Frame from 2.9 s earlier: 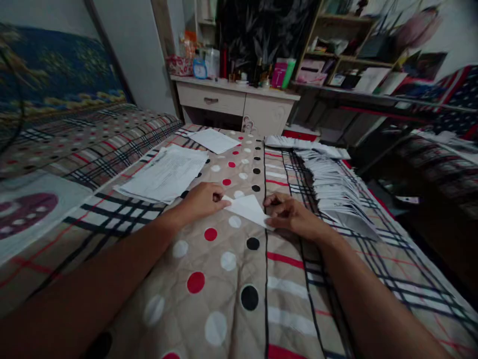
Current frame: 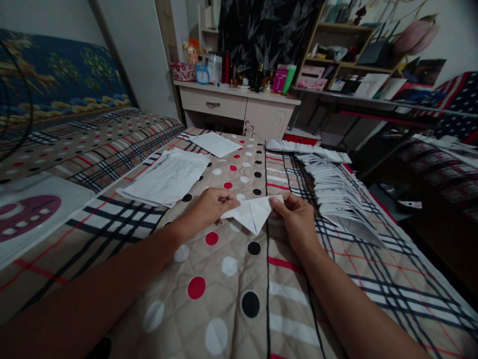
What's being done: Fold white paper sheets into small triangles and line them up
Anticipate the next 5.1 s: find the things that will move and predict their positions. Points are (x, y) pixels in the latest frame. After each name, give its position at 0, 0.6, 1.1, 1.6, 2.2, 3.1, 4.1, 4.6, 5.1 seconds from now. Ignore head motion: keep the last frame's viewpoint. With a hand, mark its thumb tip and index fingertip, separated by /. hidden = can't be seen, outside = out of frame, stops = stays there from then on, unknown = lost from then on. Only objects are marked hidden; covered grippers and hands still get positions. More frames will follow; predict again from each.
small folded white paper: (253, 212) (237, 209) (242, 210) (249, 190) (243, 202) (244, 209) (251, 207) (254, 211) (255, 205)
left hand: (241, 203)/(238, 208) (226, 182)/(222, 187) (231, 191)/(226, 187) (234, 193)/(230, 186) (246, 199)/(244, 205) (249, 206)/(252, 206) (245, 217)/(251, 194) (241, 213)/(250, 213) (238, 215)/(242, 215)
right hand: (271, 198)/(274, 204) (265, 211)/(271, 221) (260, 208)/(259, 207) (265, 204)/(266, 195) (247, 221)/(247, 215) (249, 216)/(252, 216) (251, 214)/(258, 219) (259, 213)/(264, 219) (267, 207)/(274, 211)

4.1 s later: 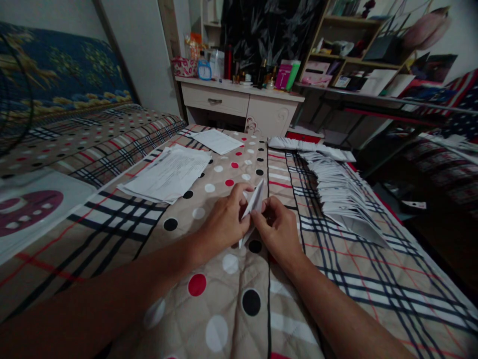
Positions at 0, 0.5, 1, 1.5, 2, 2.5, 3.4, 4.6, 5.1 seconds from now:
small folded white paper: (253, 204) (256, 208) (257, 203) (251, 208) (252, 219) (252, 220) (253, 224) (248, 228) (248, 234)
left hand: (247, 215)/(253, 191) (243, 211)/(251, 211) (240, 213)/(244, 212) (250, 215)/(245, 202) (247, 215)/(252, 197) (247, 205)/(248, 207) (252, 210)/(250, 213) (253, 203)/(251, 205) (259, 219)/(252, 212)
right hand: (253, 212)/(260, 217) (261, 211)/(266, 217) (269, 205)/(277, 209) (255, 206)/(262, 208) (255, 209)/(262, 212) (258, 203)/(261, 214) (259, 205)/(268, 223) (258, 208)/(269, 226) (253, 212)/(259, 222)

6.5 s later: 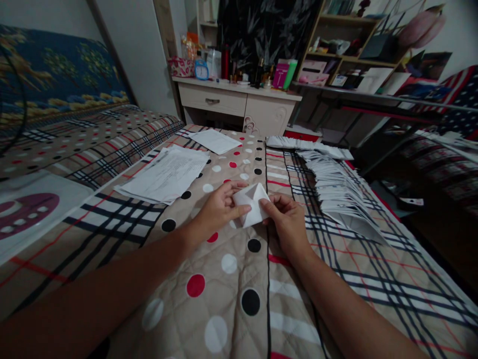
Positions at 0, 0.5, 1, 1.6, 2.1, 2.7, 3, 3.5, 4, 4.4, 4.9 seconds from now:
small folded white paper: (252, 204) (249, 213) (252, 218) (252, 221) (247, 220) (249, 207) (247, 212) (250, 220) (254, 209) (257, 214) (254, 222)
left hand: (253, 208)/(247, 187) (250, 212)/(253, 194) (252, 205)/(264, 201) (255, 208)/(267, 201) (254, 209)/(256, 194) (251, 200)/(245, 201) (251, 204)/(240, 208) (247, 203)/(234, 213) (254, 210)/(245, 219) (267, 239)/(259, 237) (249, 209)/(245, 213)
right hand: (260, 200)/(265, 205) (253, 204)/(255, 214) (256, 203)/(256, 214) (252, 206)/(257, 215) (252, 205)/(255, 216) (257, 201)/(261, 207) (258, 201)/(257, 209) (258, 203)/(264, 214) (267, 197)/(267, 208) (272, 196)/(268, 206) (259, 201)/(258, 210)

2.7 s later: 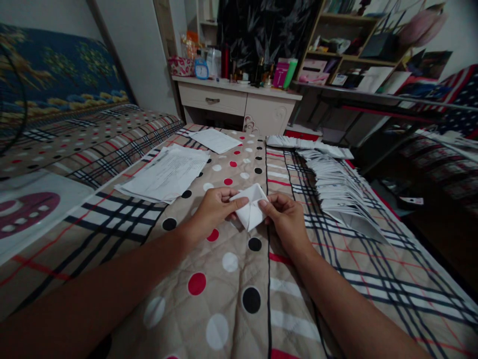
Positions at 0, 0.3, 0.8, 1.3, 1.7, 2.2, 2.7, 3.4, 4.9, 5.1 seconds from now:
small folded white paper: (250, 206) (248, 211) (251, 219) (255, 208) (258, 213) (255, 221) (249, 219) (249, 217) (248, 225) (248, 225)
left hand: (251, 199)/(246, 201) (252, 203)/(241, 207) (247, 202)/(235, 212) (255, 209)/(245, 218) (268, 238)/(260, 236) (249, 208)/(246, 212) (244, 220)/(238, 207) (245, 214)/(242, 210) (236, 223)/(243, 224) (240, 228)/(249, 218)
right hand: (258, 200)/(262, 206) (259, 200)/(258, 208) (259, 202)/(265, 213) (268, 196)/(267, 207) (273, 195)/(269, 205) (259, 200)/(259, 209) (253, 217)/(257, 203) (257, 213)/(261, 213) (263, 228)/(254, 234) (262, 227)/(253, 234)

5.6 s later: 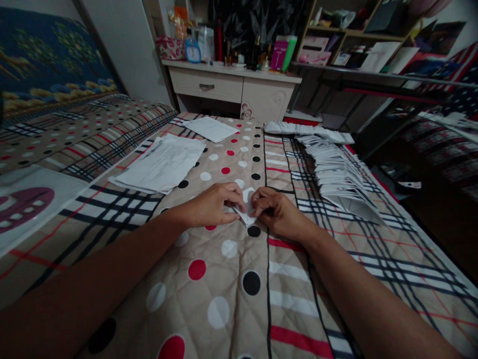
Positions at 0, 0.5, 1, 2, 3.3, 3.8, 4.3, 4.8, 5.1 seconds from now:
small folded white paper: (246, 215) (246, 214) (249, 200) (247, 188) (251, 192) (248, 208) (248, 212) (249, 209) (248, 204)
left hand: (237, 215)/(245, 215) (243, 219)/(241, 223) (246, 221)/(244, 183) (233, 175)/(230, 194) (246, 192)/(242, 182) (238, 200)/(242, 200) (236, 204)/(240, 212) (242, 211)/(240, 209) (246, 205)/(242, 200)
right hand: (259, 215)/(252, 222) (249, 215)/(260, 221) (247, 216)/(258, 205) (259, 192)/(264, 194) (259, 189)/(259, 185) (261, 203)/(253, 202) (262, 212)/(254, 214) (252, 214)/(252, 201) (250, 205)/(258, 206)

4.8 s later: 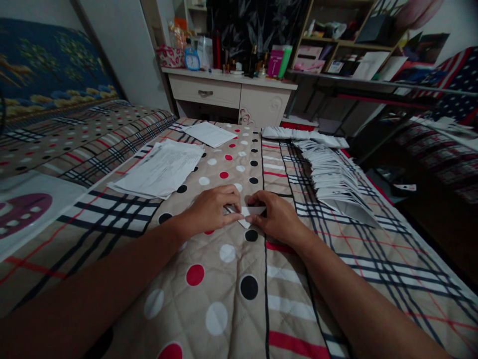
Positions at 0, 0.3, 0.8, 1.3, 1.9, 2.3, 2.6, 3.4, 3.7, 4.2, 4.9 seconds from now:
small folded white paper: (246, 213) (246, 208) (247, 205) (243, 193) (252, 223) (255, 212) (252, 200) (258, 206) (253, 198) (245, 197) (250, 201)
left hand: (240, 215)/(238, 213) (244, 210)/(239, 204) (241, 194)/(236, 203) (248, 199)/(243, 199) (248, 217)/(232, 222) (250, 203)/(236, 215) (247, 197)/(233, 211) (243, 211)/(261, 203) (245, 209)/(245, 206) (246, 202)/(238, 191) (250, 204)/(245, 203)
right hand: (250, 218)/(249, 205) (248, 209)/(256, 211) (254, 196)/(251, 206) (247, 196)/(245, 202) (253, 194)/(262, 210) (251, 195)/(252, 206) (256, 191)/(251, 201) (251, 206)/(250, 194) (251, 204)/(250, 200) (245, 198)/(253, 214) (257, 193)/(260, 201)

